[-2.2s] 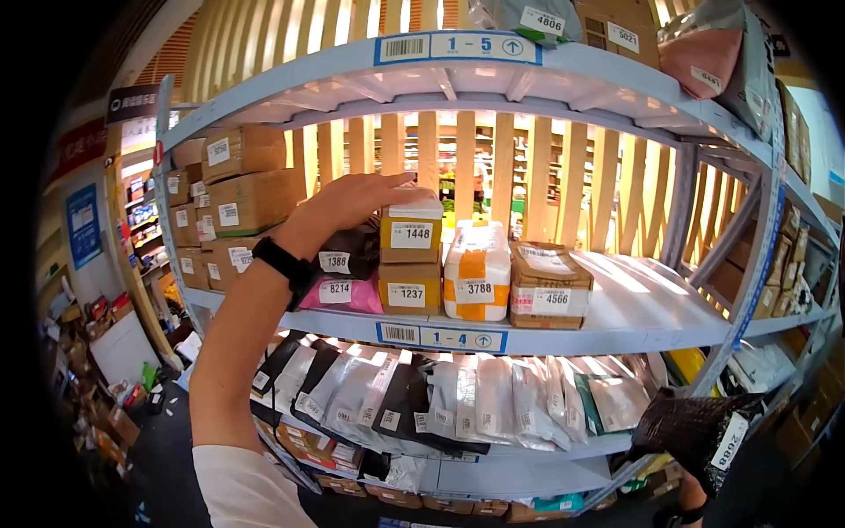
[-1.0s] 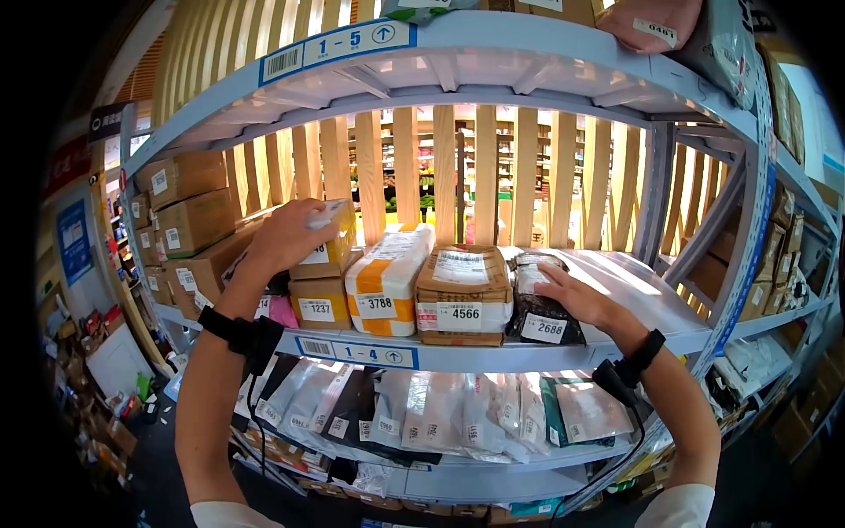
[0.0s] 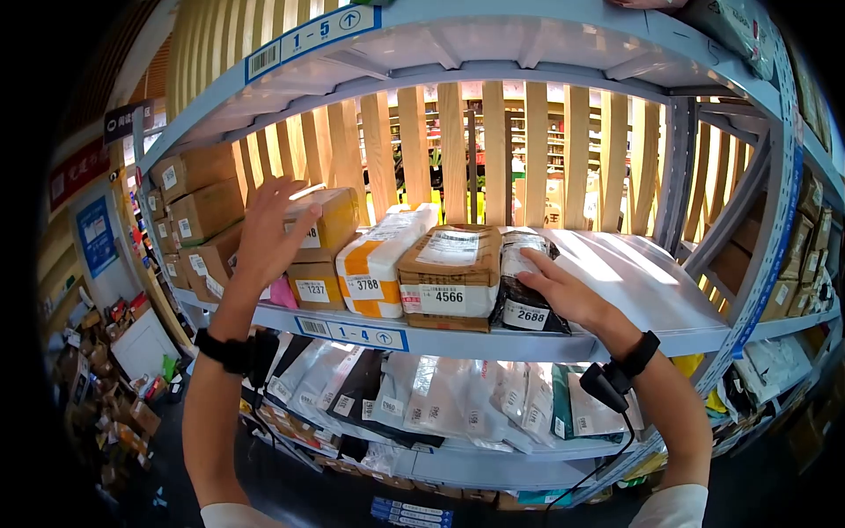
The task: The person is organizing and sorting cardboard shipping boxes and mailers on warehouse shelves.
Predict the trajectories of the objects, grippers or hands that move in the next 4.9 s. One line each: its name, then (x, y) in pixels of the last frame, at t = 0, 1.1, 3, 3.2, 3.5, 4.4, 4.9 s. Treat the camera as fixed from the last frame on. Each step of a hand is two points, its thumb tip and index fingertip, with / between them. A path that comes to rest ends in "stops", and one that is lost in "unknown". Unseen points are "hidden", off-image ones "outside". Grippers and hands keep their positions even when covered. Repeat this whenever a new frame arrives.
small yellow-taped box labeled 9200: hidden outside outside outside outside (99, 441) (103, 445)
left hand: (311, 207)/(298, 185) (174, 515)/(178, 512) (147, 503)/(148, 505) (170, 520)/(170, 523) outside (95, 441)/(98, 448) (103, 440)/(102, 448)
right hand: (522, 270)/(522, 251) (229, 421)/(231, 422) (145, 424)/(147, 428) (171, 427)/(174, 430) (176, 436)/(178, 438) (97, 438)/(100, 446) (96, 445)/(105, 454)

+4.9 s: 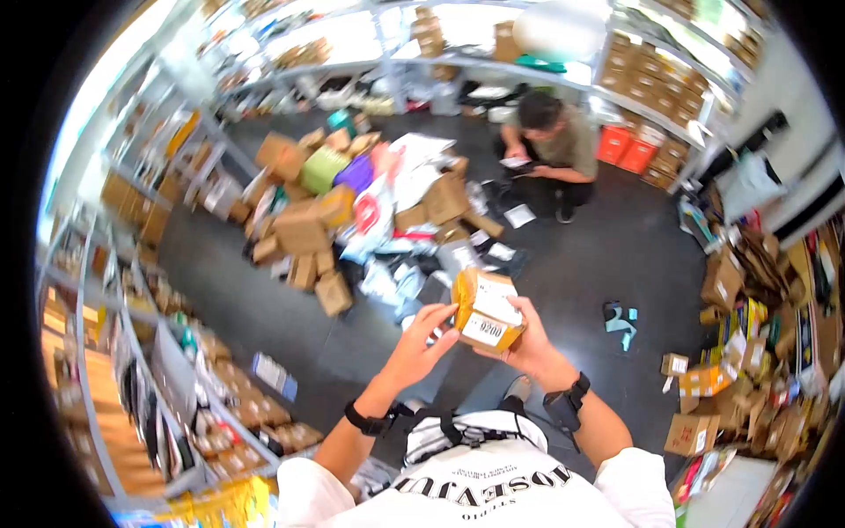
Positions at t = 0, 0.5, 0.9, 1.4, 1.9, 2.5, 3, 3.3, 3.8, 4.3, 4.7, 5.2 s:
small yellow-taped box labeled 9200: (487, 310) (255, 295) (208, 254) (185, 213) (159, 206) (95, 249) (58, 291) hidden hidden (60, 350) hidden hidden
left hand: (456, 325)/(457, 297) (242, 324)/(235, 305) (193, 286)/(190, 278) (166, 289)/(165, 288) (140, 251)/(140, 251) (106, 252)/(101, 256) (102, 276)/(97, 283) (107, 289)/(103, 297) (109, 296)/(105, 304) (111, 298)/(107, 307) (113, 298)/(111, 304) (121, 285)/(125, 284)
right hand: (516, 286)/(481, 290) (256, 276)/(258, 288) (206, 235)/(212, 245) (184, 202)/(187, 212) (160, 196)/(161, 205) (93, 233)/(92, 244) (56, 266)/(56, 280) unknown

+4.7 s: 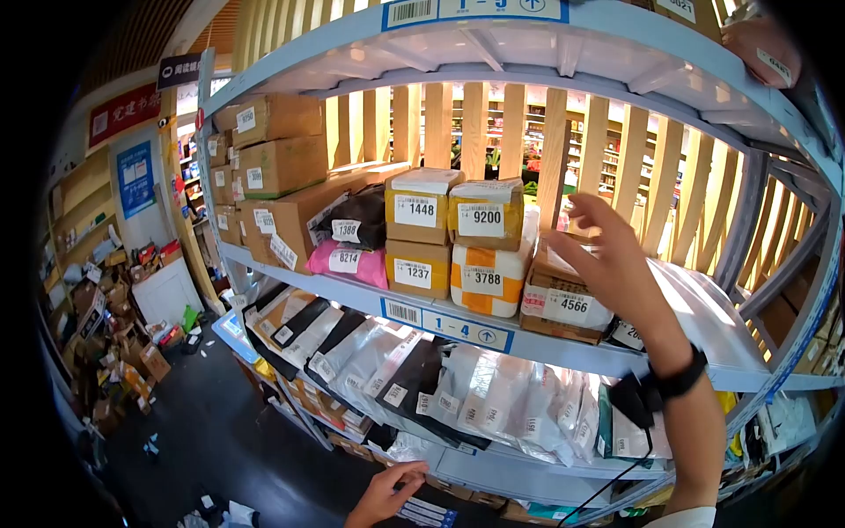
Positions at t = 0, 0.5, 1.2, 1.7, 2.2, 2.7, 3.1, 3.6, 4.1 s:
left hand: (417, 478)/(421, 462) (388, 511)/(386, 518) (183, 478)/(187, 479) (161, 439)/(160, 434) (141, 427)/(139, 423) (120, 385)/(119, 381) (128, 414)/(130, 416) (122, 398)/(125, 399) (108, 395)/(110, 398)
right hand: (569, 259)/(584, 232) (508, 503)/(504, 498) (254, 447)/(256, 450) (199, 385)/(201, 388) (153, 355)/(152, 358) (153, 348)/(152, 350) (191, 352)/(191, 354) (155, 337)/(156, 339) (132, 339)/(133, 339)

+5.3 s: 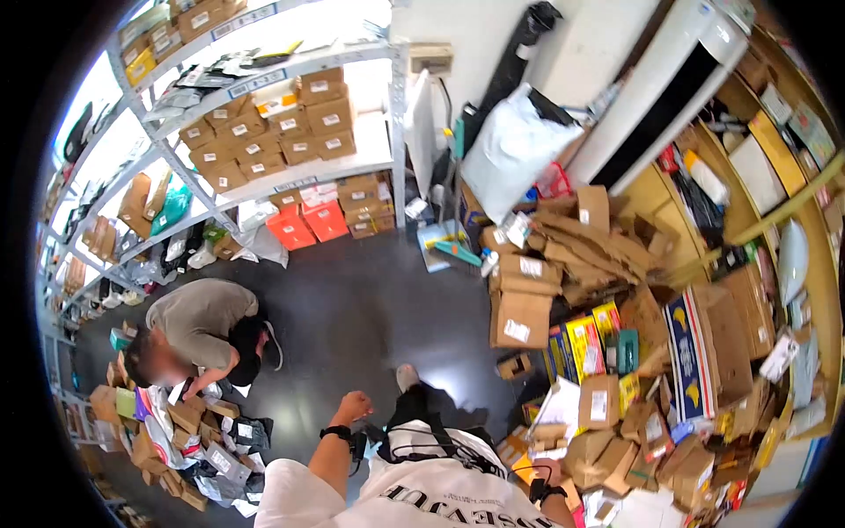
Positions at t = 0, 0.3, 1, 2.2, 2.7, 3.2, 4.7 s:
black portable label printer: (364, 446) (364, 446) (364, 446) (364, 446) (364, 446) (364, 446) (348, 459)
long light-blue label backing strip: (384, 456) (384, 456) (384, 456) (384, 456) (384, 456) (384, 456) (362, 467)
left hand: (369, 397)/(369, 399) (354, 345)/(355, 344) (365, 357)/(365, 356) (367, 396)/(368, 397) (416, 365)/(412, 369) (422, 434)/(421, 433) (354, 464)/(364, 466)
right hand: (537, 460)/(536, 460) (535, 384)/(533, 382) (476, 234)/(478, 234) (313, 225)/(315, 227) (272, 266)/(272, 273) (267, 309)/(269, 312) (355, 457)/(345, 452)

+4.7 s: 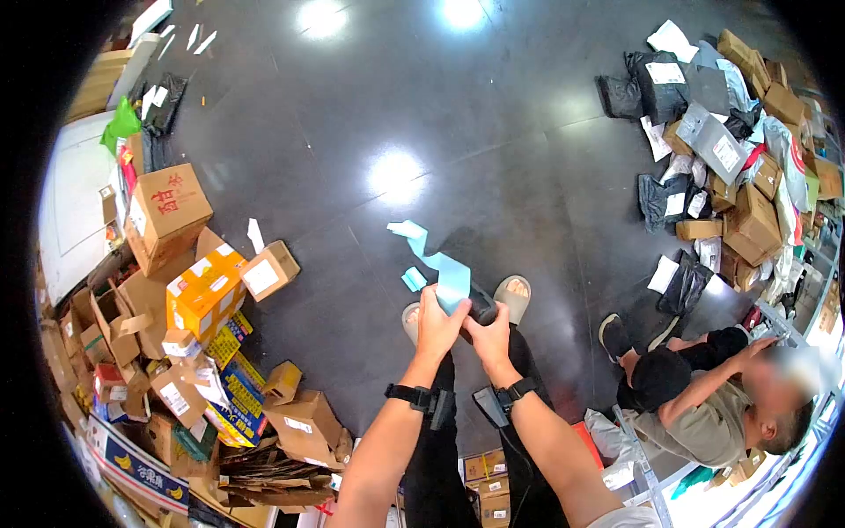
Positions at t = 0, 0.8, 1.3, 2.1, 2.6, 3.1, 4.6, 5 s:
black portable label printer: (478, 305) (517, 337) (548, 270) (516, 240) (518, 231) (631, 223) hidden hidden
long light-blue label backing strip: (445, 271) (456, 317) (392, 311) (395, 280) (386, 283) (311, 413) hidden hidden
left hand: (462, 297)/(440, 285) (461, 347)/(458, 347) (399, 343)/(389, 340) (412, 277)/(407, 273) (380, 281)/(373, 279) (286, 442)/(259, 416) unknown
right hand: (463, 311)/(488, 299) (521, 335)/(519, 321) (547, 277)/(554, 275) (524, 247)/(529, 239) (529, 241)/(541, 237) (374, 501)/(310, 383) unknown

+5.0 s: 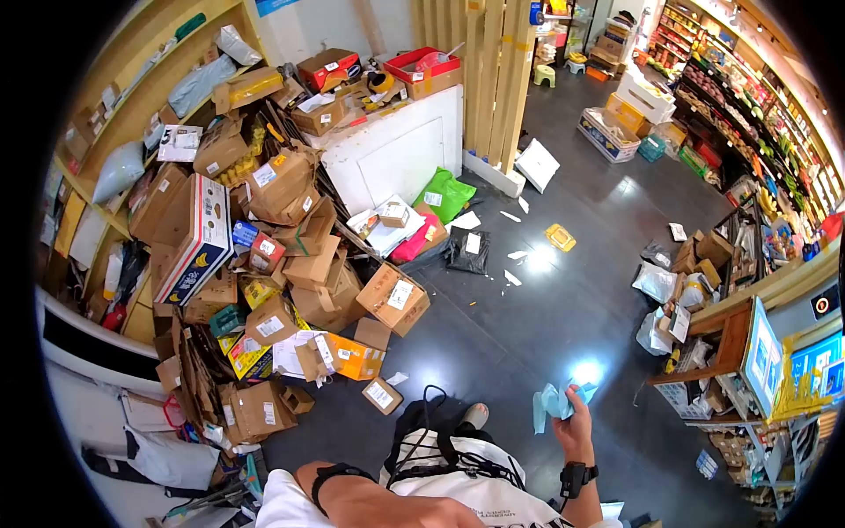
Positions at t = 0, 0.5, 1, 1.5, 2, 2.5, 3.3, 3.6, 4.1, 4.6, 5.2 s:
long light-blue label backing strip: (557, 403) (529, 306) (461, 216) (453, 170) (437, 157) (420, 153) (421, 155) (422, 159) (430, 160) stops
left hand: outside (476, 279)/(482, 249) (447, 226)/(444, 209) (451, 181)/(444, 189) (416, 145)/(413, 148) (407, 155)/(404, 156) (428, 158)/(428, 165) (424, 163)/(429, 174) (427, 159)/(425, 167) (424, 165)/(421, 167) (424, 160)/(420, 158)
right hand: (570, 387)/(571, 383) (532, 287)/(529, 284) (458, 212)/(457, 210) (448, 151)/(444, 151) (441, 156)/(430, 154) (434, 159)/(426, 161) (427, 157)/(422, 168) (430, 158)/(428, 165) (433, 159)/(429, 167) (436, 152)/(432, 167) (438, 165)/(433, 174)

